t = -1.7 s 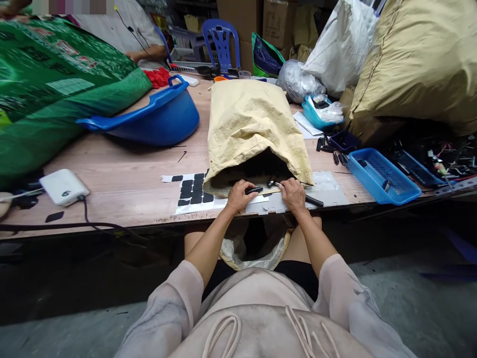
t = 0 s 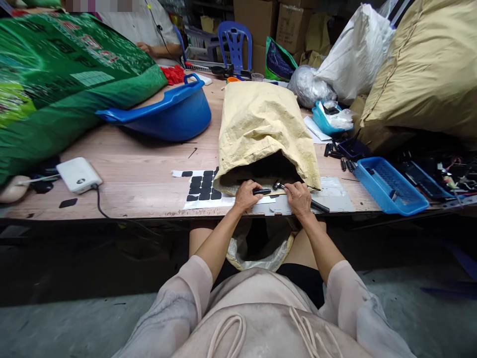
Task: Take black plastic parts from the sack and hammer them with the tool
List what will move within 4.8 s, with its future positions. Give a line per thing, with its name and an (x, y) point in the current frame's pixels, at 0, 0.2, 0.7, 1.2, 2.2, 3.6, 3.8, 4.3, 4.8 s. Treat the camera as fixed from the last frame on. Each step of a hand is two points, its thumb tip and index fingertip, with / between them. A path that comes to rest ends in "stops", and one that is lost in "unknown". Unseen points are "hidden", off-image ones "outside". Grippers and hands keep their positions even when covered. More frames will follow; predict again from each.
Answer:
black plastic part: (262, 191) (261, 191) (275, 227) hidden hidden hidden hidden hidden hidden
black plastic part: hidden hidden (246, 182) (246, 182) (256, 187) (256, 187) (257, 188) (271, 220) hidden
left hand: (260, 195)/(262, 190) (260, 195)/(262, 191) (273, 229)/(275, 226) (266, 239)/(269, 239) (257, 191)/(257, 187) (258, 191)/(258, 187) (259, 192)/(258, 189) (271, 224)/(270, 221) (267, 242)/(269, 237)

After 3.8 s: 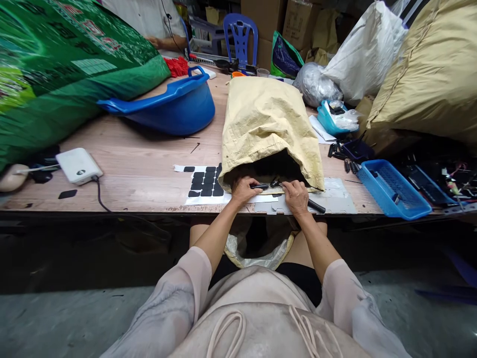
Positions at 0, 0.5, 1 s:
black plastic part: (259, 186) (273, 219) hidden
left hand: (260, 190)/(260, 187) (272, 223)/(271, 220) (267, 241)/(269, 235)

